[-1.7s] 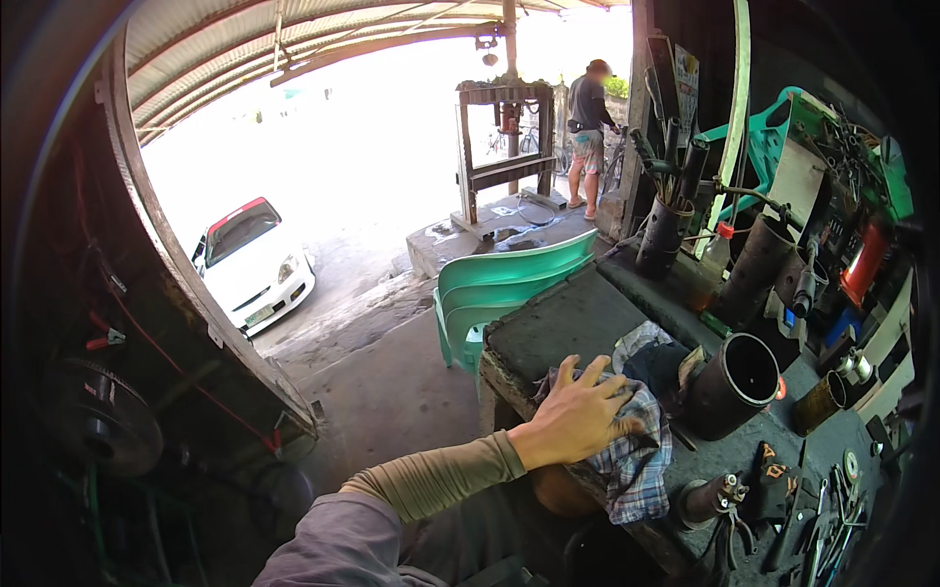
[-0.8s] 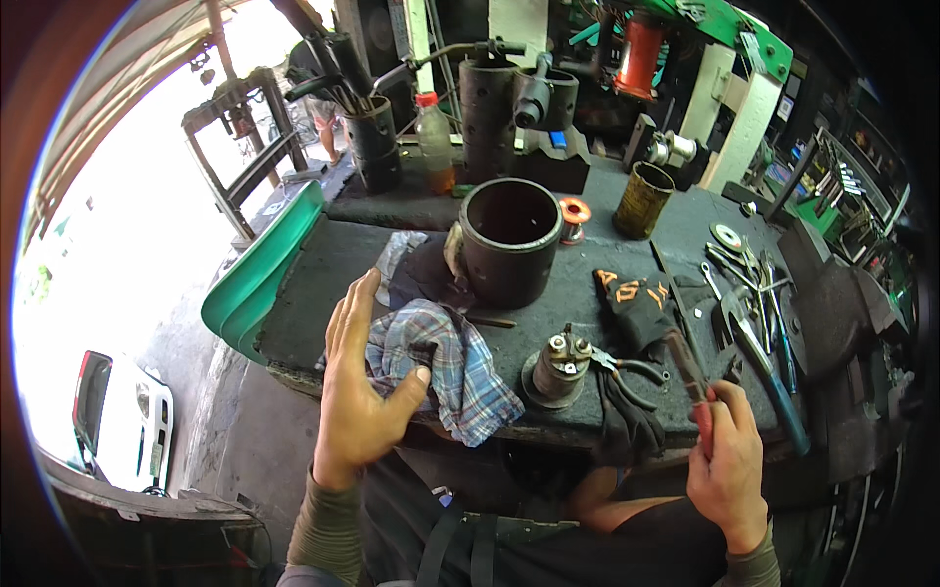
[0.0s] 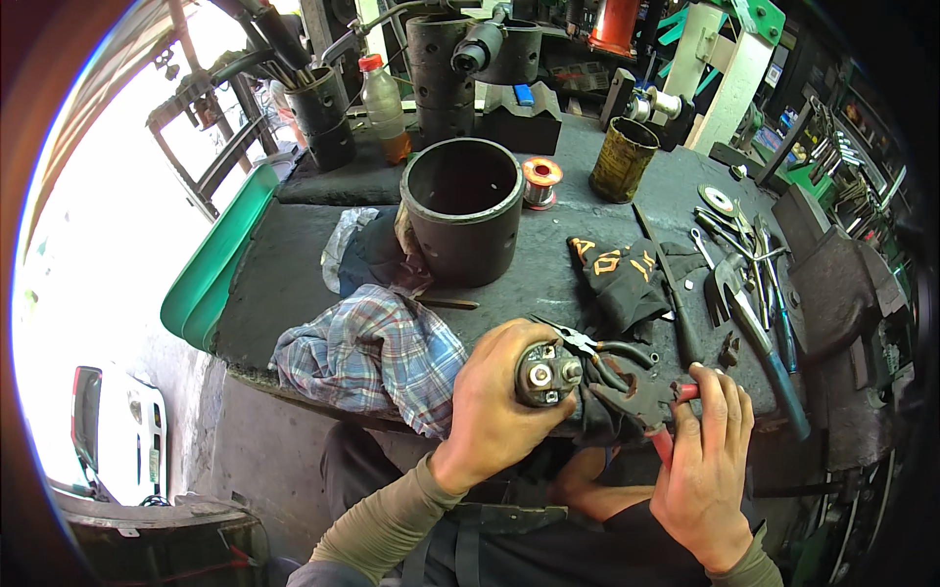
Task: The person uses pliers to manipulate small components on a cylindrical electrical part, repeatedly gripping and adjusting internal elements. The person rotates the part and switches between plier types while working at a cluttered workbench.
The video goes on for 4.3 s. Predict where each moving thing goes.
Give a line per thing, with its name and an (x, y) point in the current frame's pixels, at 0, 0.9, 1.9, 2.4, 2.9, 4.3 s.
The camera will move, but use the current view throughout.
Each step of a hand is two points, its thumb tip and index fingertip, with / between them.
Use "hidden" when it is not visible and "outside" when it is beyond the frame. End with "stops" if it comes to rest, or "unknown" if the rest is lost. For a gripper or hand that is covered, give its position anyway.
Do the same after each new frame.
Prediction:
cylindrical metal starter solenoid: (546, 374) (552, 397) (556, 379) (553, 384) (549, 391) (538, 398)
red-handled combination pliers: (654, 406) (636, 427) (640, 409) (635, 407) (639, 413) (635, 416)
left hand: (564, 393)/(555, 340) (570, 401)/(560, 352) (561, 410)/(578, 351) (545, 430)/(580, 373) (566, 400)/(564, 356) (555, 413)/(555, 368)
right hand: (653, 440)/(685, 400) (650, 451)/(675, 415) (659, 439)/(678, 419) (647, 436)/(671, 413) (640, 449)/(669, 411) (632, 454)/(662, 420)

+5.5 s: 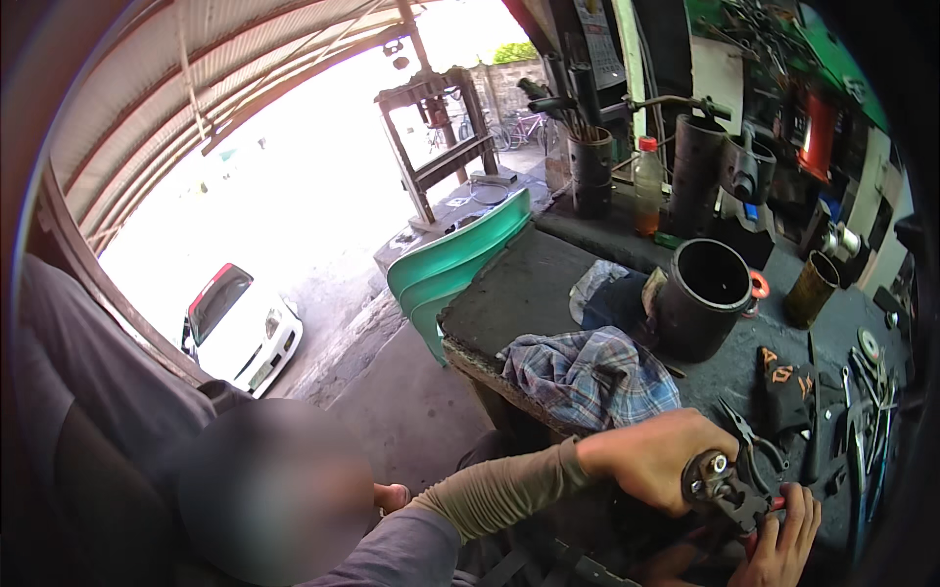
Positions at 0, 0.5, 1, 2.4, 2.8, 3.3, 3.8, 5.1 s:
cylindrical metal starter solenoid: (708, 478) (734, 443) (705, 408) (668, 410) (692, 444) (695, 459) (704, 460) (704, 459)
red-handled combination pliers: (749, 508) (782, 478) (754, 441) (754, 497) (759, 495) (744, 502) (747, 509) (751, 502)
blue plaid rag: (590, 379) (590, 379) (590, 379) (628, 404) (653, 390) stops
left hand: (682, 508)/(714, 473) (718, 468)/(735, 421) (703, 436)/(706, 388) (703, 440)/(688, 413) (699, 461)/(706, 421) (697, 472)/(709, 428) (694, 482)/(723, 434) (695, 484)/(722, 434)
right hand: (757, 529)/(772, 501) (773, 520)/(787, 498) (774, 514)/(782, 496) (756, 538)/(768, 508) (757, 530)/(778, 505) (733, 537)/(765, 503) (738, 534)/(765, 523) (744, 531)/(769, 507)

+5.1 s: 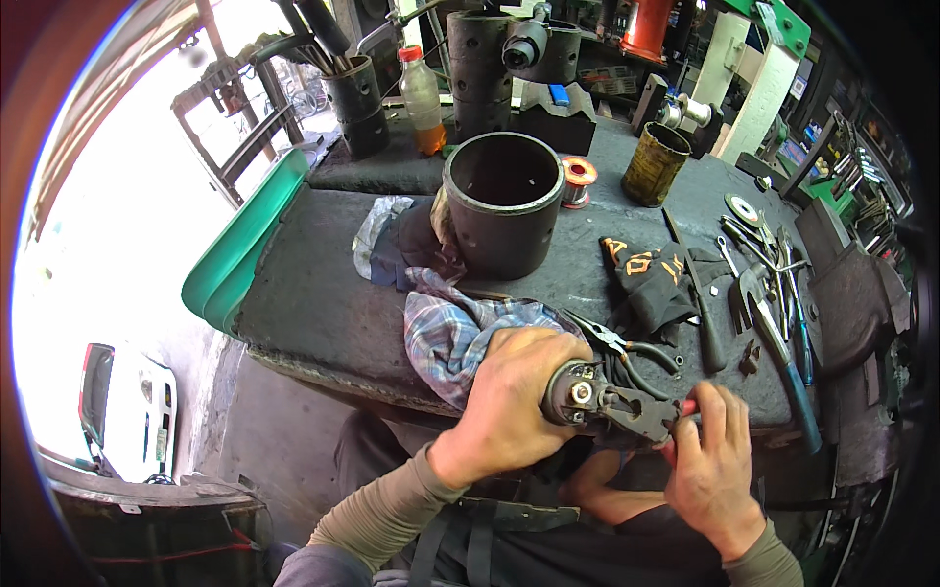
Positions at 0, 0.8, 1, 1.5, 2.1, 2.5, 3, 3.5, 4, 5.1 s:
cylindrical metal starter solenoid: (574, 393) (569, 411) (568, 406) (548, 359) (575, 380) (575, 383) hidden hidden hidden hidden
red-handled combination pliers: (655, 418) (650, 432) (652, 432) (673, 346) (655, 358) (657, 356) (677, 367) stops
left hand: (575, 421)/(586, 362) (574, 421)/(574, 375) (573, 425)/(579, 374) (569, 406)/(575, 322) (559, 367)/(620, 343) (557, 376)/(618, 348) (601, 384)/(609, 365) (611, 373)/(622, 347) (612, 370)/(613, 341) (601, 367)/(604, 352)
right hand: (660, 450)/(681, 419) (652, 467)/(674, 430) (654, 465)/(678, 430) (687, 386)/(696, 354) (677, 398)/(680, 371) (679, 399)/(683, 374) (692, 394)/(687, 375) (696, 396)/(686, 372) (702, 415)/(684, 371) (700, 418)/(683, 374)

